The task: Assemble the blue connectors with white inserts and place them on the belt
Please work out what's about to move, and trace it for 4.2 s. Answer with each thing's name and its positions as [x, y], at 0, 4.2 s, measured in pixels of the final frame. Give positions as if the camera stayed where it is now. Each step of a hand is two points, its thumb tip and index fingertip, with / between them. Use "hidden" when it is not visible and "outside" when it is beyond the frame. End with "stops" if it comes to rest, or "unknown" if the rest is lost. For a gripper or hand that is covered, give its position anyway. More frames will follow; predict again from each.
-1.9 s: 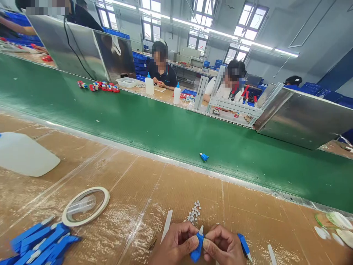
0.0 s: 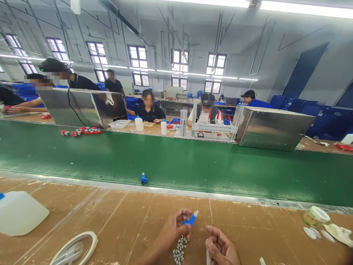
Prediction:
blue connector with white tip: [191, 219] [167, 232]
left hand: [192, 223]/[191, 214] [168, 224]/[168, 228]
right hand: [207, 241]/[203, 229] outside

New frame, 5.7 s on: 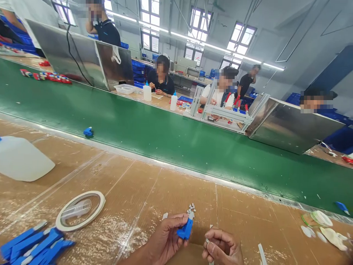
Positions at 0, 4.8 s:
blue connector with white tip: [186, 228] [194, 245]
left hand: [189, 219]/[183, 226] [196, 237]/[197, 241]

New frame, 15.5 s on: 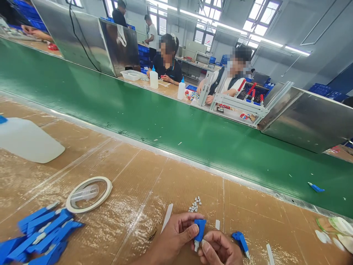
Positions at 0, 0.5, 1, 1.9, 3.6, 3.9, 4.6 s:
blue connector with white tip: [199, 231] [200, 231] [199, 231] [203, 260] [185, 143] stops
blue connector with white tip: [316, 188] [316, 188] [316, 188] [316, 188] [316, 188] [316, 188] [259, 191]
left hand: [200, 227]/[205, 222] [201, 231]/[205, 222] [200, 233]/[204, 224] [204, 234]/[205, 225] [208, 210]/[206, 209] [202, 209]/[203, 208] [207, 201]/[215, 217]

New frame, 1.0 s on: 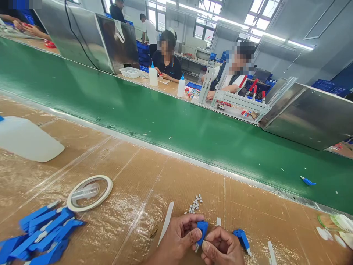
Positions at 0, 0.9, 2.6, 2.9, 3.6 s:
blue connector with white tip: [201, 233] outside [185, 140] stops
blue connector with white tip: [308, 181] [308, 181] [308, 181] [308, 181] [261, 189]
left hand: [202, 231]/[206, 222] [205, 232]/[207, 223] [210, 208]/[208, 207] [203, 207]/[205, 206] [208, 199]/[216, 215]
right hand: [203, 244]/[206, 248] [207, 243]/[210, 242] [238, 253]/[237, 228] [274, 182]/[277, 178] [255, 190]/[253, 184]

